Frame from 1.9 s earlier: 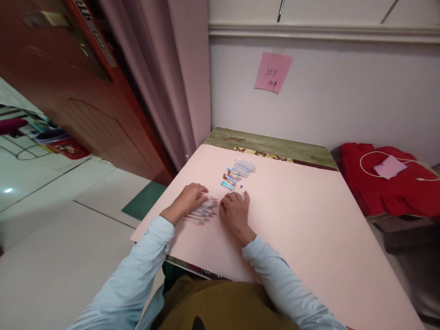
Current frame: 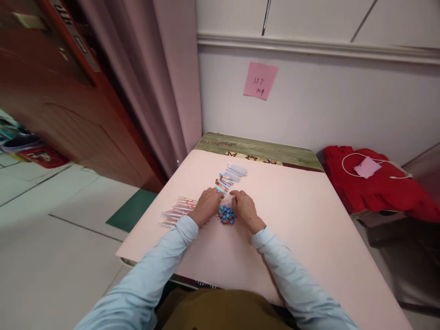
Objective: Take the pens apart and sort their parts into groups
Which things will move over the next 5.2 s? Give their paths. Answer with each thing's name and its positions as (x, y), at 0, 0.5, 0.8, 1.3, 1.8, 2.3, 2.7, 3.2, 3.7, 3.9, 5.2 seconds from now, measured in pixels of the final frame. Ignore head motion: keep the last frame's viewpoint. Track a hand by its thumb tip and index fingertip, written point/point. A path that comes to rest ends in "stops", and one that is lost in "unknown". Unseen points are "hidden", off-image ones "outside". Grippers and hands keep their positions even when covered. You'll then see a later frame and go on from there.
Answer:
white pen with refill: hidden hidden hidden hidden (198, 203) (207, 192) (220, 202) (238, 200) (229, 180) (229, 173) (221, 175)
left hand: (219, 201)/(224, 201) (217, 195)/(222, 194) (221, 190)/(223, 190) (205, 188)/(208, 187) (188, 201)/(189, 203) (185, 185)/(186, 186) (226, 199)/(227, 199) (236, 192)/(242, 194) (232, 178)/(235, 185) (233, 172)/(233, 178) (222, 166)/(223, 171)
right hand: (236, 199)/(231, 196) (236, 191)/(236, 188) (235, 190)/(235, 189) (237, 202)/(233, 202) (209, 206)/(208, 205) (216, 200)/(216, 204) (227, 213)/(220, 220) (244, 207)/(235, 216) (234, 189)/(233, 201) (233, 181)/(231, 194) (225, 178)/(223, 185)

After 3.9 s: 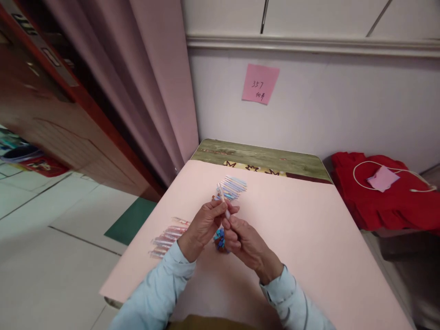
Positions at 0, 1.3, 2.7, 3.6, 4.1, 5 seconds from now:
white pen with refill: (225, 204) (217, 202) (213, 205) (284, 187) (244, 185) (201, 183)
clear pen barrel: hidden hidden (200, 184) (251, 192) (215, 193) (193, 185)
left hand: (229, 204)/(230, 207) (218, 193)/(219, 196) (211, 190)/(211, 190) (257, 204)/(252, 202) (222, 202)/(216, 199) (206, 186)/(202, 185)
right hand: (228, 215)/(228, 228) (221, 208)/(219, 212) (217, 215)/(216, 220) (282, 193)/(281, 195) (243, 192)/(243, 193) (205, 183)/(204, 183)

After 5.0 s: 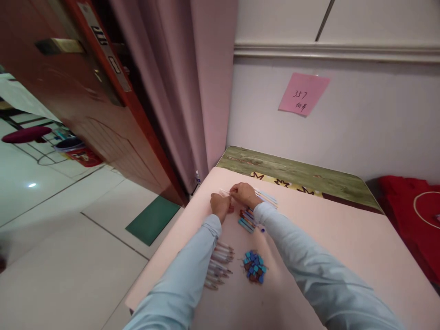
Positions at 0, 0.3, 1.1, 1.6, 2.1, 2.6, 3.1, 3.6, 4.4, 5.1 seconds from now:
white pen with refill: hidden hidden (212, 245) (254, 255) (292, 263) (287, 255) (276, 252) (271, 257) (271, 256) (262, 262)
left hand: (235, 198)/(230, 195) (234, 196)/(233, 196) (192, 229)/(187, 231) (250, 234)/(254, 232) (277, 247)/(279, 250) (273, 232)/(270, 235) (267, 230)/(263, 232) (260, 229)/(255, 230) (257, 225)/(253, 224) (253, 232)/(249, 228)
right hand: (233, 193)/(231, 193) (233, 193)/(229, 193) (225, 244)/(225, 248) (255, 253)/(243, 255) (289, 264)/(286, 286) (282, 247)/(261, 270) (273, 248)/(260, 260) (262, 254)/(259, 251) (264, 256)/(257, 255) (256, 253)/(246, 246)

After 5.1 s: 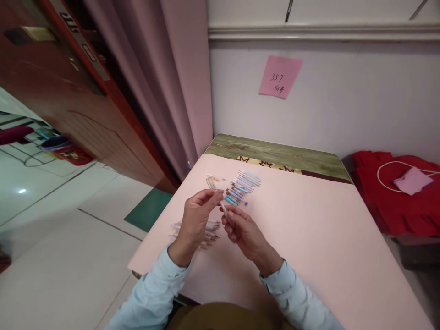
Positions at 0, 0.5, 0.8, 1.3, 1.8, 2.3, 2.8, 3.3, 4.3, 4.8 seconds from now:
white pen with refill: (225, 210) (224, 211) (221, 205) (214, 169) (213, 173) (214, 176) (214, 176) (214, 176) hidden hidden
clear pen barrel: (212, 185) (204, 181) (198, 180) (203, 184) (209, 180) stops
white pen with refill: hidden hidden hidden hidden hidden hidden (200, 217) (209, 197) (211, 192) (213, 195)
left hand: (223, 194)/(222, 193) (215, 190)/(216, 189) (207, 188)/(208, 186) (212, 184)/(207, 183) (217, 181)/(217, 183) (204, 184)/(204, 188) (184, 202)/(182, 206) (205, 197)/(210, 193) (215, 192)/(218, 197) (217, 192)/(219, 195)
right hand: (228, 212)/(222, 210) (228, 215)/(225, 212) (227, 211)/(224, 210) (221, 169)/(219, 168) (222, 174)/(218, 174) (225, 177)/(222, 177) (210, 219)/(210, 222) (215, 202)/(215, 207) (214, 207)/(214, 214) (225, 196)/(213, 210)

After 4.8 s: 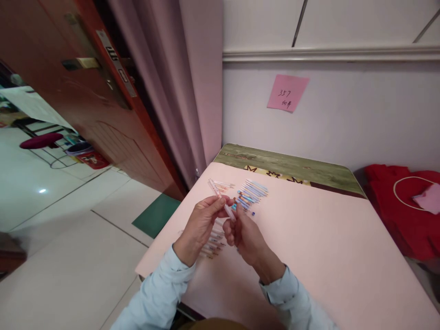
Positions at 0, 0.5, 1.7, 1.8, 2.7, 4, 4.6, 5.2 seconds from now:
white pen with refill: (223, 202) (224, 201) (229, 206) (229, 208) (237, 176) (224, 182) hidden hidden
clear pen barrel: hidden hidden (216, 183) (213, 182) (209, 190) (217, 193) stops
white pen with refill: hidden hidden hidden hidden (216, 219) (211, 215) (225, 210) (223, 208)
left hand: (228, 199)/(229, 202) (227, 197)/(228, 199) (228, 193)/(228, 192) (225, 192)/(225, 190) (217, 197)/(213, 197) (177, 207)/(177, 208) (226, 206)/(232, 205) (229, 213)/(232, 216)
right hand: (234, 203)/(223, 217) (231, 208)/(224, 216) (235, 213)/(231, 214) (234, 215)/(233, 217) (237, 173)/(236, 177) (220, 223)/(220, 224) (231, 217)/(224, 225) (227, 225)/(227, 234)

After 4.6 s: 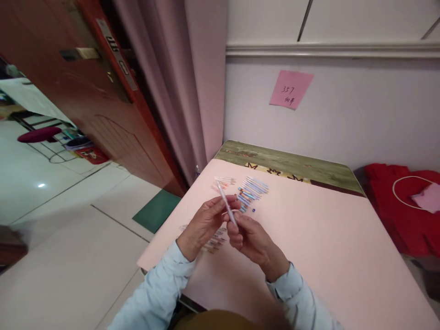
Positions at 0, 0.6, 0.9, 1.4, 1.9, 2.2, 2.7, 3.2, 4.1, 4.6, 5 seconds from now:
white pen with refill: (228, 205) (226, 203) (226, 206) (225, 203) (230, 205) (233, 204) (239, 210) (239, 176) (224, 172) (227, 178) (227, 178)
clear pen barrel: hidden hidden hidden hidden hidden hidden (229, 189) (209, 194) (212, 190) (218, 195) (218, 195)
white pen with refill: hidden hidden hidden hidden hidden hidden hidden hidden hidden (206, 221) (221, 212)
left hand: (228, 201)/(234, 200) (231, 208)/(234, 211) (229, 206)/(235, 207) (229, 205)/(230, 206) (234, 206)/(233, 207) (235, 202)/(234, 204) (235, 198)/(236, 200) (214, 200)/(212, 201) (212, 193)/(212, 195) (189, 207)/(188, 208) (223, 210)/(226, 207)
right hand: (233, 212)/(226, 220) (229, 220)/(229, 229) (235, 209)/(221, 229) (230, 218)/(227, 217) (231, 216)/(228, 215) (232, 215)/(233, 215) (240, 206)/(233, 213) (242, 183)/(238, 182) (228, 174)/(226, 172) (220, 227)/(220, 230) (228, 216)/(225, 223)

